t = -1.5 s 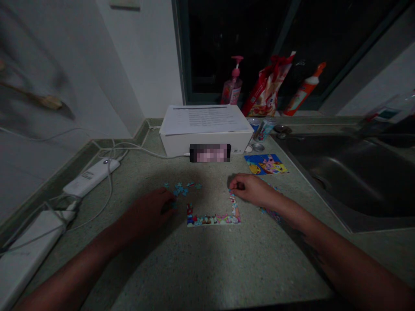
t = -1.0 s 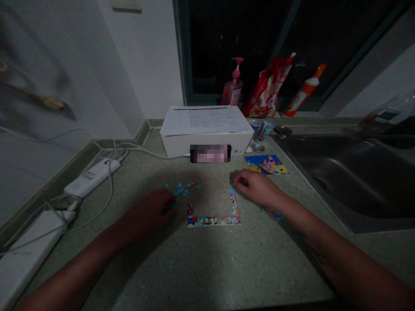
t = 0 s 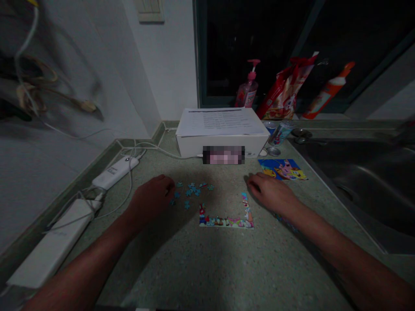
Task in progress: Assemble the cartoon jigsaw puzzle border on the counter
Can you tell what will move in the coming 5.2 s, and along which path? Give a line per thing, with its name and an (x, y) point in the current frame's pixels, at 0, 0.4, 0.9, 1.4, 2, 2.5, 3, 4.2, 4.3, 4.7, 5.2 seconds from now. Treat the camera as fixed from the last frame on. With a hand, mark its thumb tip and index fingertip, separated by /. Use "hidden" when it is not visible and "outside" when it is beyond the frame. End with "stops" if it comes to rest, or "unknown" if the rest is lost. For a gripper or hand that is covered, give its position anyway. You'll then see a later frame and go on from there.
light blue puzzle edge piece: hidden hidden hidden hidden (180, 196) (186, 191) (224, 191) (240, 194) stops
left hand: (171, 187)/(172, 191) (170, 191)/(169, 195) (177, 196)/(177, 197) (174, 198)/(179, 193) (178, 198)/(178, 197) (184, 193)/(185, 193) (219, 192)/(222, 191) (232, 192)/(235, 194) stops
right hand: (251, 184)/(250, 187) (250, 185)/(250, 188) (250, 185)/(249, 187) (250, 185)/(250, 187) (250, 185)/(249, 187) (251, 186)/(248, 187) (253, 194)/(249, 195) (248, 200)/(242, 199) stops

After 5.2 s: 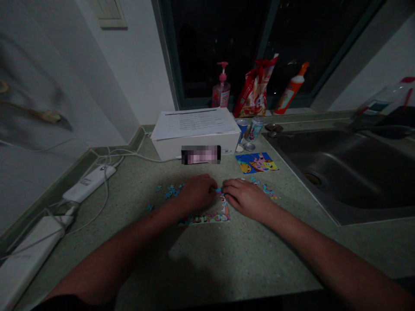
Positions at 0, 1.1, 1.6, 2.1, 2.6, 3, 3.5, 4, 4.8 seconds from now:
left hand: (212, 192)/(215, 191) (215, 192)/(216, 189) (213, 191)/(215, 188) (169, 171)/(168, 172) (160, 186)/(161, 185) (171, 195)/(175, 192) (171, 195)/(177, 190) (172, 196)/(180, 193) (177, 198)/(179, 193)
right hand: (226, 195)/(222, 195) (226, 196)/(221, 195) (227, 196)/(220, 195) (233, 188)/(227, 185) stops

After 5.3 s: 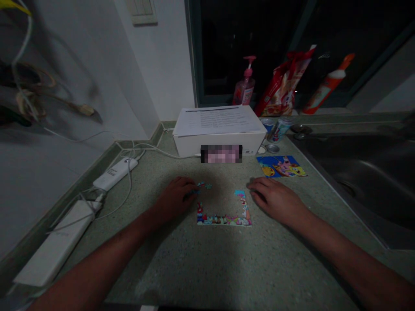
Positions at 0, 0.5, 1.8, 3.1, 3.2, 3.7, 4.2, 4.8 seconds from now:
left hand: (193, 195)/(199, 191) (193, 194)/(199, 190) (185, 187)/(191, 186) unknown

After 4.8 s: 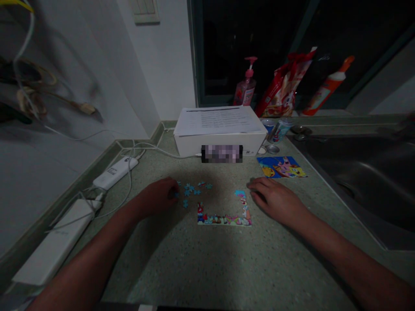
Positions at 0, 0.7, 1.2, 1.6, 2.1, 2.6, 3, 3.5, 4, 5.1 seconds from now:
light blue puzzle piece with dark mark: (196, 192) (196, 192) (196, 192) (198, 191) (226, 188) stops
left hand: (173, 198)/(176, 195) (191, 192)/(191, 192) (191, 190)/(193, 190) (195, 190)/(197, 190) (222, 187)/(225, 187) (224, 190)/(224, 188) (224, 194)/(224, 190) (222, 193)/(224, 190) (224, 194)/(225, 189) (206, 186)/(213, 188)

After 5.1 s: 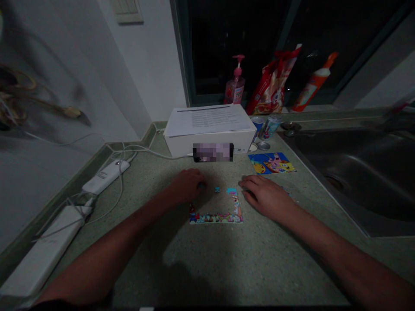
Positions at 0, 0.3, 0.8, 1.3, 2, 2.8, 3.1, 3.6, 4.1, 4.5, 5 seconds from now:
left hand: (199, 186)/(206, 187) (200, 187)/(203, 184) (201, 187)/(203, 185) (203, 191)/(208, 188) (206, 191)/(206, 190) (199, 181)/(200, 181) (180, 176)/(180, 178) (169, 183)/(170, 185) (174, 186)/(175, 189) (178, 187)/(181, 188) (190, 187)/(192, 184)

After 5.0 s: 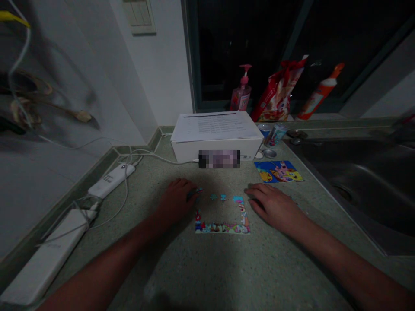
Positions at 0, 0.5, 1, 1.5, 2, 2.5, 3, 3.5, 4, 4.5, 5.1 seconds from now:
blue puzzle piece with pink and white markings: (199, 190) (199, 190) (199, 190) (199, 190) (199, 190) (199, 190) (198, 191) (198, 196) (198, 203) stops
left hand: (195, 193)/(197, 190) (195, 191)/(202, 191) (195, 197)/(196, 193) (193, 194)/(195, 191) (197, 194)/(199, 188) (196, 193)/(198, 189) (194, 196)/(197, 190) (194, 196)/(195, 195) (194, 201)/(197, 202) stops

